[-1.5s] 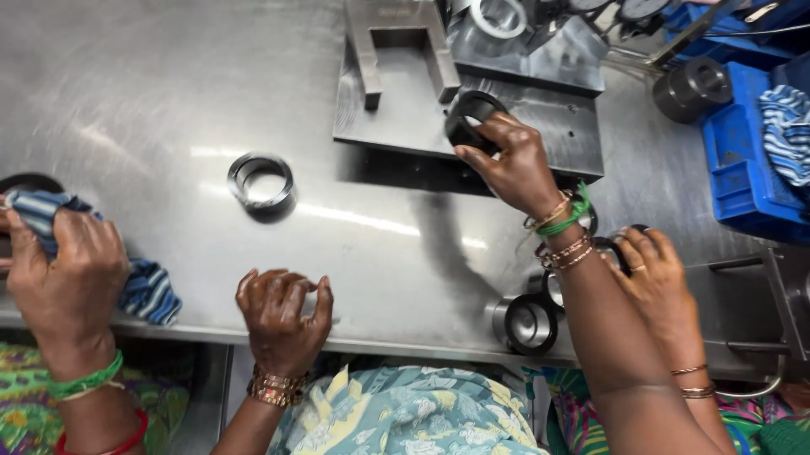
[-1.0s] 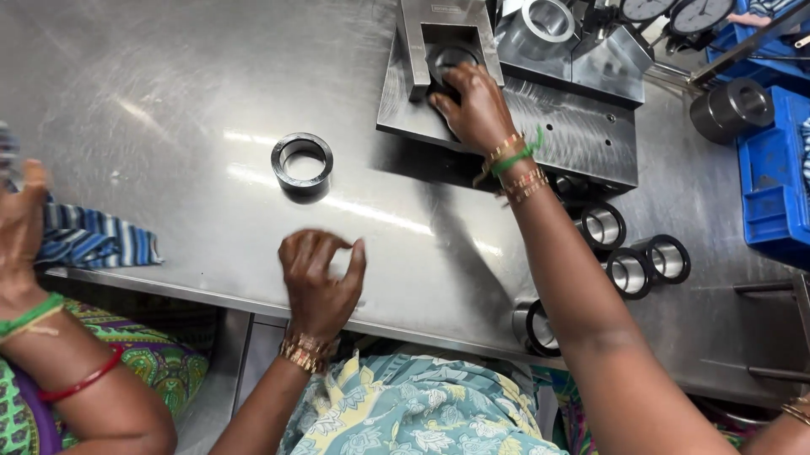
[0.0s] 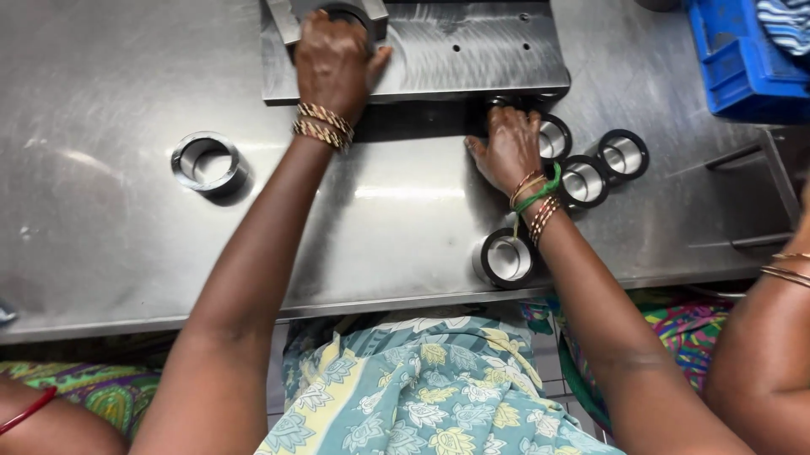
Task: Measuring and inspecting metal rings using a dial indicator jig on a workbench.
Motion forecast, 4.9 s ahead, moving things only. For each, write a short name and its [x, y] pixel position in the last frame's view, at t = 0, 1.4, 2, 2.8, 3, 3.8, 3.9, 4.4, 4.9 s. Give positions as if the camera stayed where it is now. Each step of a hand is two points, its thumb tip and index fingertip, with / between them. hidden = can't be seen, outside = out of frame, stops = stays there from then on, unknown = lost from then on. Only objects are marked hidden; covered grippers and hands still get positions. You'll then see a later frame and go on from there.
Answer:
black-rimmed metal ring: [339, 25] [224, 206] [224, 206] [224, 206] [224, 206] [224, 206] [224, 206] [224, 206] hidden
black-rimmed metal ring: [504, 114] outside outside [343, 37] [333, 15] [329, 1] outside [366, 86] [200, 189]
black-rimmed metal ring: [551, 138] [551, 138] [551, 138] [551, 138] [551, 138] [551, 138] [551, 138] [522, 139] [452, 149]
left hand: [390, 49]/[352, 53] [307, 263]/[284, 256] [302, 261]/[287, 265] [302, 255]/[289, 256] [304, 255]/[291, 255] unknown
right hand: [470, 140]/[492, 114] [489, 13]/outside outside [334, 84]/[344, 58] [322, 61]/[330, 28] [368, 122]/[368, 73] [415, 158]/[418, 114] [491, 164]/[510, 143] [452, 180]/[461, 155]

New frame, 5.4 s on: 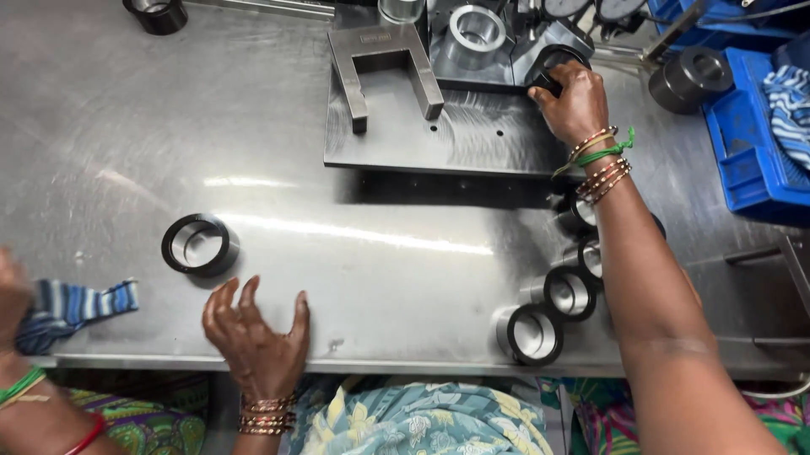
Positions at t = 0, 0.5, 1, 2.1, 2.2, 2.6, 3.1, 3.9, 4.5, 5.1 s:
black-rimmed metal ring: [557, 71] [552, 50] [535, 96] [387, 86] [387, 78] [389, 82] [369, 250] [215, 248] stops
black-rimmed metal ring: [594, 257] [594, 257] [594, 257] [594, 257] [594, 257] [590, 242] [518, 240] [557, 120] [563, 42] [551, 56]
left hand: [304, 299]/[253, 280] [284, 301]/[250, 291] [293, 304]/[258, 292] [414, 122]/[382, 92] [431, 114]/[397, 78] [434, 121]/[397, 107] [407, 269]/[378, 275] [334, 327]/[313, 315] [322, 315]/[313, 320] [327, 307]/[317, 312]
right hand: [530, 93]/[552, 71] [526, 67]/[542, 53] [509, 116]/[529, 99] [385, 156]/[396, 110] [412, 193]/[426, 143] [556, 242]/[582, 224] [489, 264]/[513, 237] [535, 148]/[562, 125] [531, 65]/[553, 45] [526, 72]/[548, 53]

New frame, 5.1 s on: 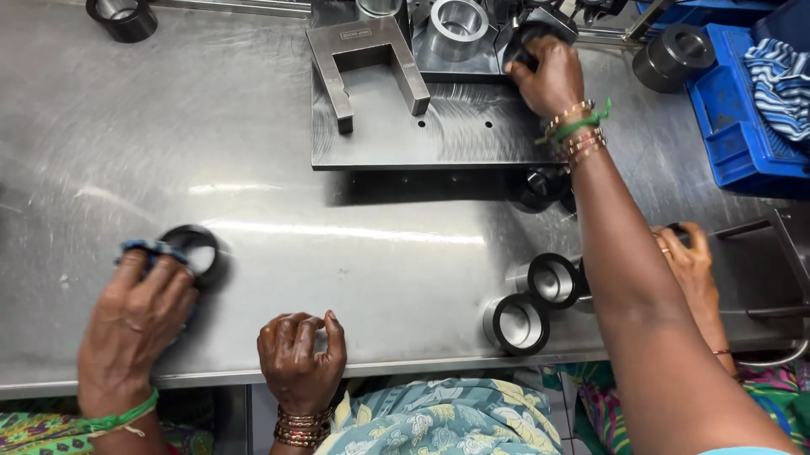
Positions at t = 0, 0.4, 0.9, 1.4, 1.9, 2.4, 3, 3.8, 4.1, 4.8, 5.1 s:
black-rimmed metal ring: [534, 44] [402, 148] [371, 108] [392, 99] [332, 296] [136, 288] [136, 288] [136, 288] [136, 288] [136, 288] hidden
black-rimmed metal ring: [538, 187] [538, 187] [538, 187] [538, 187] [510, 209] [517, 109] [544, 30] [456, 127] [389, 117] [376, 86] [384, 137]
black-rimmed metal ring: [590, 236] [590, 236] [590, 236] [590, 236] [590, 236] [590, 236] [590, 236] [590, 236] [590, 236] [590, 236] [573, 218]
left hand: [327, 317]/[318, 323] [329, 324]/[321, 334] [333, 262]/[315, 265] [429, 119]/[396, 91] [358, 271]/[335, 284] [240, 302]/[222, 302] [324, 318]/[301, 320] [317, 313]/[304, 318] [315, 313]/[304, 319] [414, 89]/[391, 82] [423, 152]/[393, 156]
right hand: [510, 62]/[531, 40] [400, 178]/[412, 157] [364, 138]/[370, 110] [482, 200]/[493, 170] [489, 229]/[501, 210] [495, 138]/[511, 113] [516, 49]/[534, 27] [443, 156]/[449, 131] [380, 158]/[389, 136] [398, 167]/[403, 120] [534, 214]/[555, 196]

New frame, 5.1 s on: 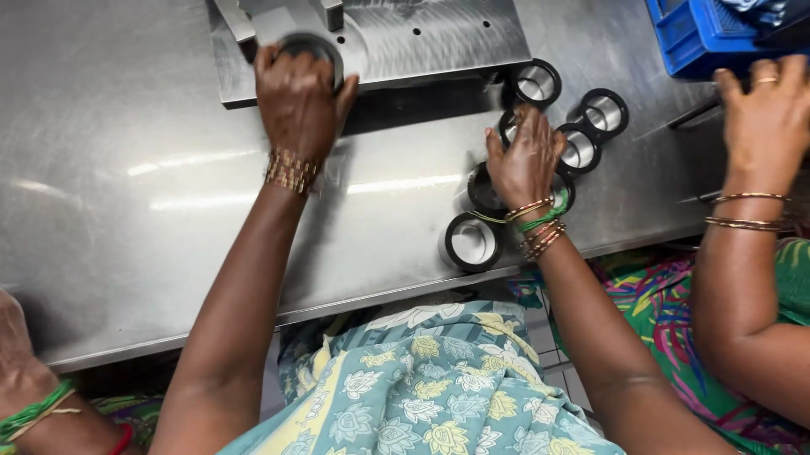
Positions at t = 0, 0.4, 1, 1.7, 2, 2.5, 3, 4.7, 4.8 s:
black-rimmed metal ring: [308, 61] [186, 198] [47, 250] [47, 250] [47, 250] [47, 250] [47, 250] [47, 250] hidden
black-rimmed metal ring: [519, 126] [468, 139] [423, 92] outside outside outside outside outside outside
left hand: [356, 75]/[325, 83] [241, 192]/[214, 219] [251, 271]/[223, 265] [289, 274]/[272, 264] [289, 276]/[276, 270] [293, 276]/[282, 273] [288, 273]/[279, 273] outside unknown
right hand: [483, 130]/[504, 107] [444, 160]/[455, 152] [424, 133]/[428, 104] outside outside outside outside [305, 88]/[292, 25] [341, 120]/[339, 60]

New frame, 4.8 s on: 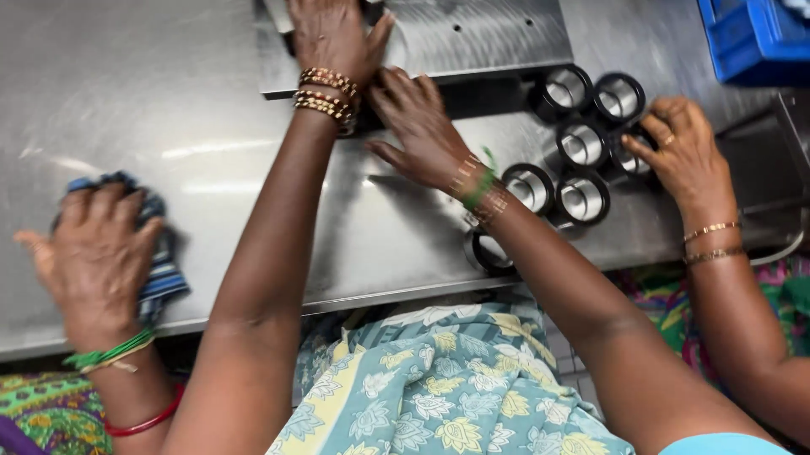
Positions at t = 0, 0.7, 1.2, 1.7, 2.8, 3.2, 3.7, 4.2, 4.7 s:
black-rimmed metal ring: [329, 18] [347, 47] [358, 64] [251, 217] [117, 235] [117, 235] [117, 235] [117, 235] hidden
black-rimmed metal ring: [526, 190] [515, 215] [485, 190] [485, 201] outside outside [497, 16] [344, 31] outside
right hand: [374, 142]/[378, 87] [477, 230]/[495, 230] [461, 218]/[469, 203] [459, 226]/[464, 213] [495, 7]/outside outside [470, 51]/[491, 26] [337, 86]/[346, 57] [337, 81]/[341, 22]

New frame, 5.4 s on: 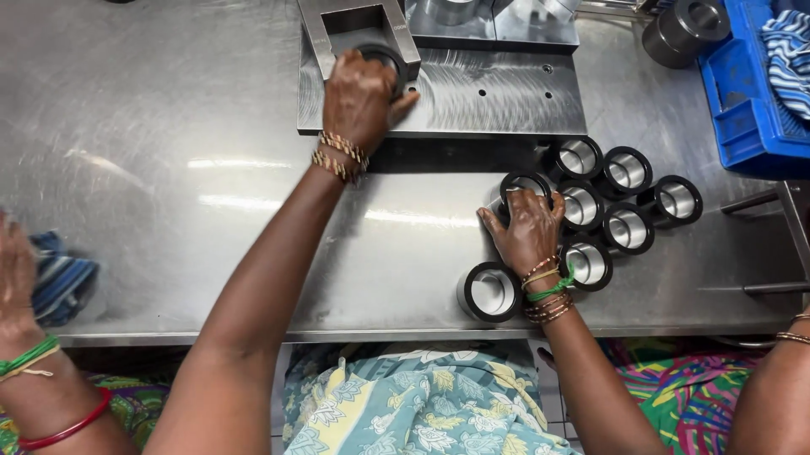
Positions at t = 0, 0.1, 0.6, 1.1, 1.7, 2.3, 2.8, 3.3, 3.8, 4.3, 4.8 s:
black-rimmed metal ring: [377, 68] [382, 104] [203, 244] [115, 236] stops
black-rimmed metal ring: [524, 196] [524, 193] [514, 196] [527, 17] outside [458, 93] [370, 66] [358, 33] [361, 65] [209, 178] [78, 164]
black-rimmed metal ring: [491, 292] [491, 292] [491, 292] [491, 292] [491, 292] [491, 292] [491, 292] [491, 292] [483, 284] [483, 204] [519, 30]
left hand: [416, 92]/[382, 93] [419, 127]/[387, 128] [255, 240]/[229, 256] [261, 281]/[204, 266] [255, 286]/[243, 287] [267, 282]/[254, 285] [293, 213]/[264, 205] [418, 54]/[377, 47] [405, 93]/[379, 93] [265, 186]/[241, 199] [238, 213]/[183, 182]
right hand: [483, 211]/[510, 193] [487, 212]/[510, 195] [491, 218]/[509, 206] [500, 53]/[527, 26] [498, 9]/outside [439, 122]/[449, 100] [359, 111]/[368, 83] [382, 134]/[385, 91] [451, 303]/[472, 283] [469, 232]/[475, 218] [490, 53]/[513, 33]

